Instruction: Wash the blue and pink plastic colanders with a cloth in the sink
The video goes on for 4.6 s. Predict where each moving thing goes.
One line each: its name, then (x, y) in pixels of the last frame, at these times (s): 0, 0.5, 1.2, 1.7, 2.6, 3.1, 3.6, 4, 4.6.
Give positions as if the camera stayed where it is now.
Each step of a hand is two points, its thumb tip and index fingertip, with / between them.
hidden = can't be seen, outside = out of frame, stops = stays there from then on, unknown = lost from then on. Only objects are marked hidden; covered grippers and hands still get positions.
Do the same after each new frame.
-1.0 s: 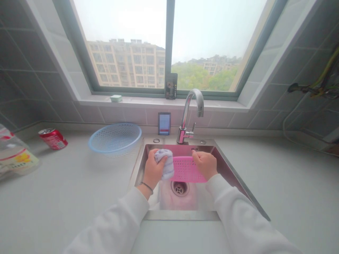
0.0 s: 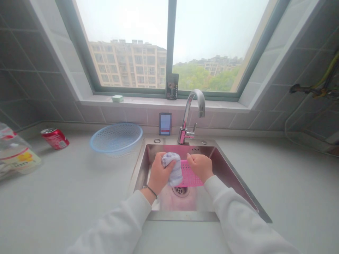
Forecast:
white and lilac striped cloth: (173, 168) (172, 168) (174, 171) (174, 170) (166, 163) (168, 166) stops
right hand: (190, 154)/(194, 165) (190, 155)/(192, 164) (186, 158)/(189, 165) (192, 155)/(195, 166) (202, 150)/(208, 162) (200, 151)/(206, 163) (201, 150)/(207, 162) (196, 152)/(200, 164) (200, 150)/(204, 162)

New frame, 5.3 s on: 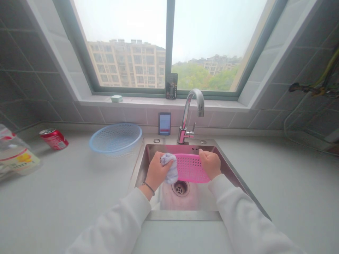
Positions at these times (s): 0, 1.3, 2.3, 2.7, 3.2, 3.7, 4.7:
pink plastic colander: (189, 168) (190, 168) (187, 170) (189, 175) (188, 174) (188, 171) (188, 168)
white and lilac striped cloth: (170, 167) (167, 166) (166, 163) (176, 172) (176, 171) (173, 168) (166, 164)
left hand: (171, 160)/(165, 159) (168, 159)/(162, 158) (165, 156)/(159, 155) (177, 164)/(170, 161) (176, 163)/(170, 161) (172, 161)/(166, 159) (166, 157)/(160, 156)
right hand: (200, 150)/(203, 162) (203, 149)/(208, 161) (198, 151)/(203, 163) (189, 155)/(192, 166) (189, 155)/(192, 164) (194, 153)/(196, 164) (201, 150)/(206, 163)

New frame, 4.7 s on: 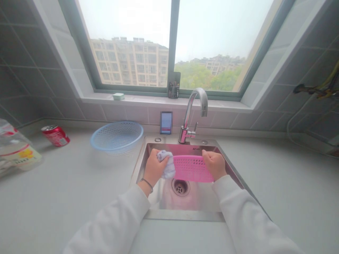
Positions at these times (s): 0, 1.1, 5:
pink plastic colander: (190, 168) (190, 169) (158, 169)
right hand: (203, 150)/(208, 163) (201, 151)/(207, 162) (180, 157)/(174, 161)

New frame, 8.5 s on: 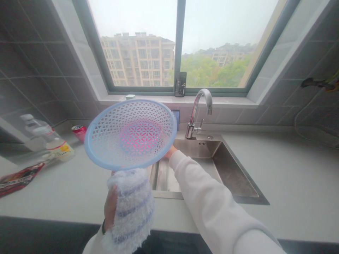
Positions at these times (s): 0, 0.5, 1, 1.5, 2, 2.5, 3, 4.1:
blue plastic colander: hidden (180, 157) (186, 150) (182, 161) (187, 155) (190, 157) (187, 156) (190, 150)
white and lilac striped cloth: hidden (170, 217) (165, 189) (163, 168) (162, 164) (167, 176) hidden (175, 173)

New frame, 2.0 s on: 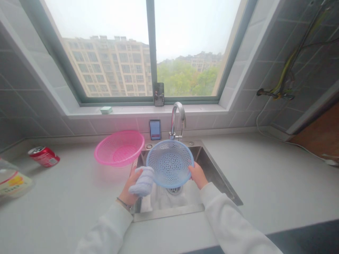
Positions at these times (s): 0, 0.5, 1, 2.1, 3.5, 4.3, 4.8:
blue plastic colander: (170, 164) (173, 166) (170, 165) (173, 160) (172, 173) (177, 178) (175, 174)
white and lilac striped cloth: (142, 181) (148, 193) hidden (156, 189) hidden (167, 182) (163, 180)
left hand: (146, 168)/(148, 170) (153, 180)/(152, 181) unknown
right hand: (189, 167)/(186, 163) (193, 168)/(190, 159) (190, 164)/(186, 156) (193, 158)/(192, 148) (176, 170)/(182, 170) (173, 158)/(175, 167) (178, 157)/(179, 166)

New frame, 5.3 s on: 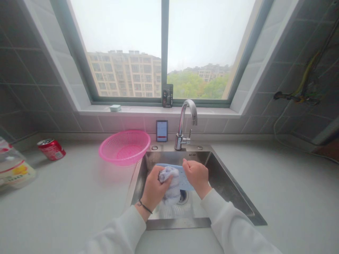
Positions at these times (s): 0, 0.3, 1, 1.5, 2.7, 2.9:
blue plastic colander: (182, 178) (164, 177) (182, 178) stops
white and lilac striped cloth: (171, 184) (179, 190) (167, 182) (162, 180) stops
left hand: (171, 176)/(166, 174) (178, 184)/(174, 181) (167, 174)/(163, 173) (163, 170)/(157, 170) stops
right hand: (185, 160)/(186, 171) (182, 162)/(183, 173) (188, 160)/(191, 173) (204, 157)/(209, 169) (198, 158)/(204, 169) (197, 157)/(204, 169)

